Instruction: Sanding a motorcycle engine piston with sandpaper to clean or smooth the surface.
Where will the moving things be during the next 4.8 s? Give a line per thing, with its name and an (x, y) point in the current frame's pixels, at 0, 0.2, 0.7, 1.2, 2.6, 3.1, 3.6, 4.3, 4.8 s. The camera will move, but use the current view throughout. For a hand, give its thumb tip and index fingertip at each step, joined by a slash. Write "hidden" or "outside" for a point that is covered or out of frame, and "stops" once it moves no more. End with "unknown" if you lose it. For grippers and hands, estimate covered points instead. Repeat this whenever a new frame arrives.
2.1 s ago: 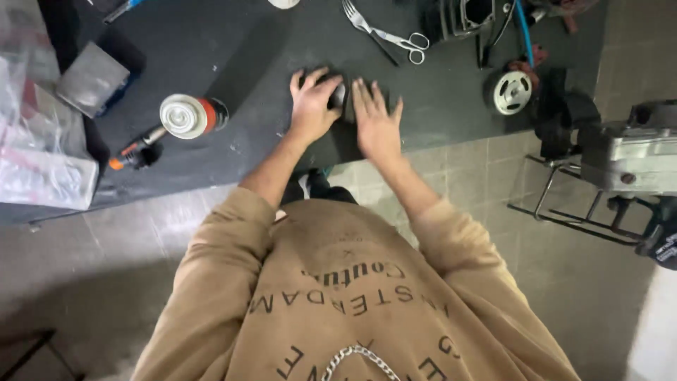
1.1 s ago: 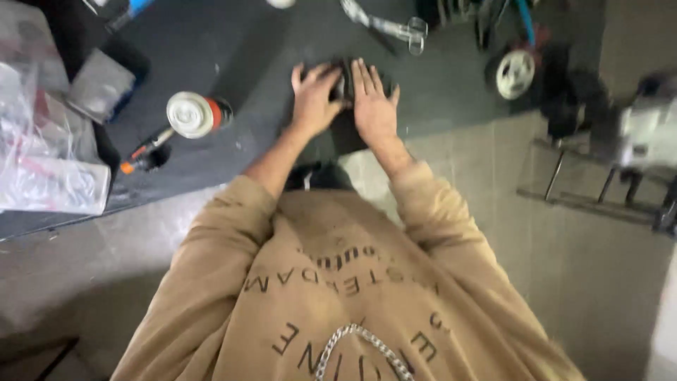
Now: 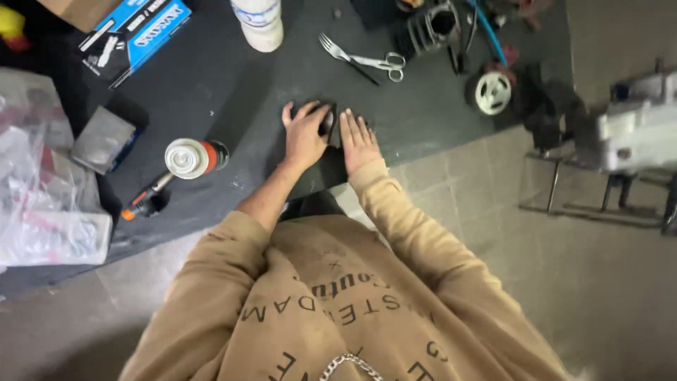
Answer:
dark sandpaper pad: (341, 129) (341, 126) (342, 129) (347, 136) (348, 118) (347, 129) (348, 141) (408, 128) (337, 118)
right hand: (350, 137)/(347, 101) (348, 137)/(347, 106) (350, 139)/(349, 107) (340, 151)/(338, 117) (328, 146)/(353, 105) (327, 157)/(351, 114) (329, 168)/(351, 117) (403, 145)/(414, 124) (352, 143)/(342, 111)

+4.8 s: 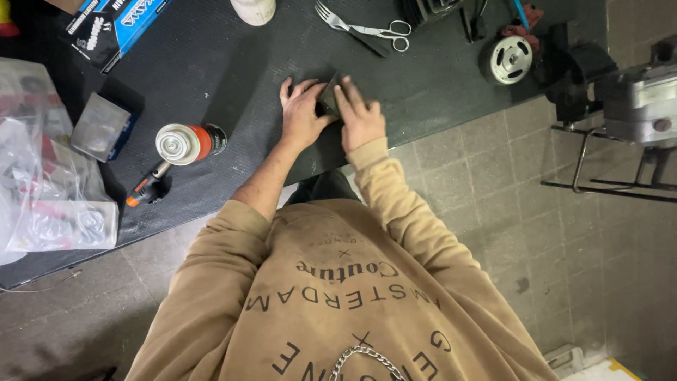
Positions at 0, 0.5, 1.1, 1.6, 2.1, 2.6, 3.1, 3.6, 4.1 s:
silver metal piston: (320, 107) (320, 102) (324, 104) (328, 111) (326, 101) (329, 116) (328, 156) hidden hidden
dark sandpaper pad: (335, 98) (332, 90) (340, 103) (344, 111) (385, 117) (341, 116) (373, 137) (348, 186) (366, 166)
left hand: (336, 118)/(328, 88) (332, 115)/(324, 87) (333, 113)/(327, 82) (337, 119)/(328, 89) (333, 122)/(325, 93) (332, 130)/(329, 92) (341, 177)/(337, 144) (357, 198)/(349, 174) (362, 179)/(353, 165)
right hand: (352, 124)/(340, 90) (346, 119)/(336, 86) (349, 117)/(343, 84) (355, 128)/(349, 89) (387, 146)/(390, 111) (346, 137)/(342, 102) (385, 149)/(389, 137) (362, 203)/(334, 172) (381, 183)/(345, 163)

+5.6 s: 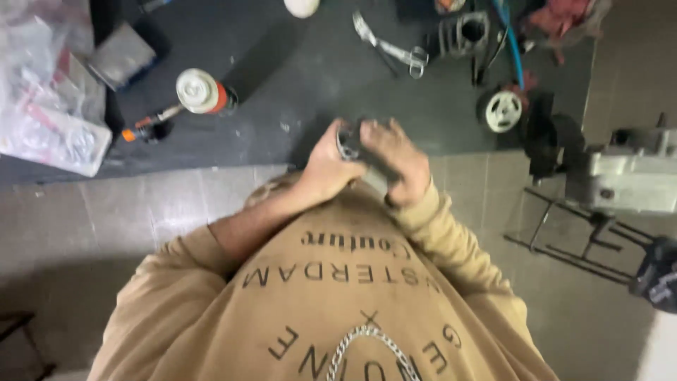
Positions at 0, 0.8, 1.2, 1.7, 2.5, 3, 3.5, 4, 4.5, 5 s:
silver metal piston: (347, 144) (337, 133) (341, 136) (331, 146) (346, 154) (336, 131) (334, 110) (335, 124) (338, 94) (342, 101)
dark sandpaper pad: (374, 157) (417, 132) (392, 147) (362, 141) (386, 153) (359, 155) (343, 148) (346, 155) (341, 136) (366, 135)
left hand: (363, 174)/(356, 145) (359, 154)/(347, 139) (359, 156)/(356, 130) (352, 170)/(350, 146) (357, 177)/(353, 149) (355, 152)/(347, 128) (351, 135)/(346, 117) (348, 134)/(346, 122) (354, 127)/(349, 107) (356, 124)/(349, 96)
right hand: (384, 179)/(365, 142) (412, 150)/(406, 121) (404, 152)/(397, 119) (362, 173)/(344, 148) (386, 163)/(390, 131) (366, 180)/(350, 141) (367, 166)/(350, 128) (364, 164)/(342, 130) (364, 156)/(347, 122) (371, 137)/(357, 103)

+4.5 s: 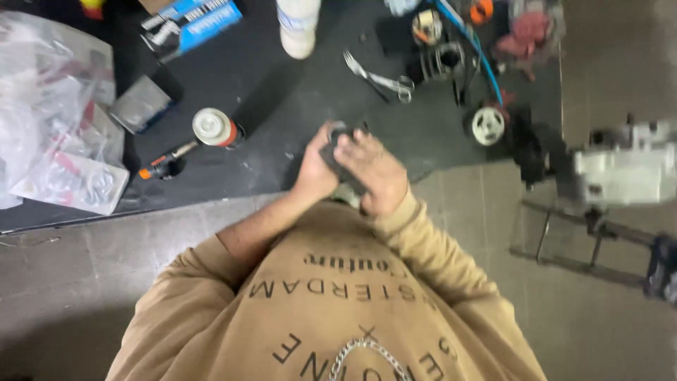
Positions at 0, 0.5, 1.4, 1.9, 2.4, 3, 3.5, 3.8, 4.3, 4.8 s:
silver metal piston: (338, 130) (342, 136) (328, 114) (315, 105) (325, 110) (335, 116) (345, 156) (343, 150) (345, 145) (348, 140)
dark sandpaper pad: (345, 163) (367, 161) (345, 125) (329, 111) (345, 113) (376, 125) (358, 155) (364, 147) (355, 132) (382, 141)
left hand: (355, 158)/(349, 141) (357, 155)/(348, 131) (346, 136)/(338, 98) (337, 122)/(333, 105) (338, 126)/(337, 95) (322, 94)/(346, 105) (347, 132)/(346, 160) (345, 166)/(344, 143) (339, 156)/(339, 131) (345, 154)/(347, 129)
right hand: (367, 180)/(349, 150) (371, 162)/(357, 133) (353, 138)/(339, 108) (346, 140)/(327, 102) (352, 140)/(333, 102) (377, 138)/(379, 111) (353, 165)/(359, 142) (363, 155)/(370, 138) (351, 156)/(346, 126) (382, 159)/(377, 128)

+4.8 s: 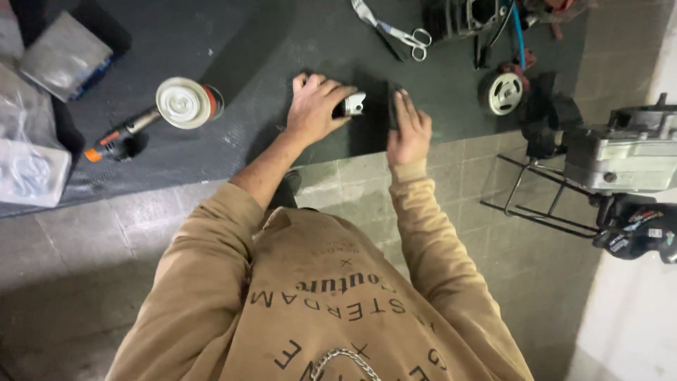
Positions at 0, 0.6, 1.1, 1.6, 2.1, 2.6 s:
dark sandpaper pad: (395, 107) (372, 102) (371, 108) (362, 92) (371, 106) (373, 101)
right hand: (392, 128)/(390, 92) (359, 116)/(352, 90) (347, 149)/(353, 99) (348, 143)/(352, 89) (351, 144)/(352, 96) (357, 140)/(357, 96)

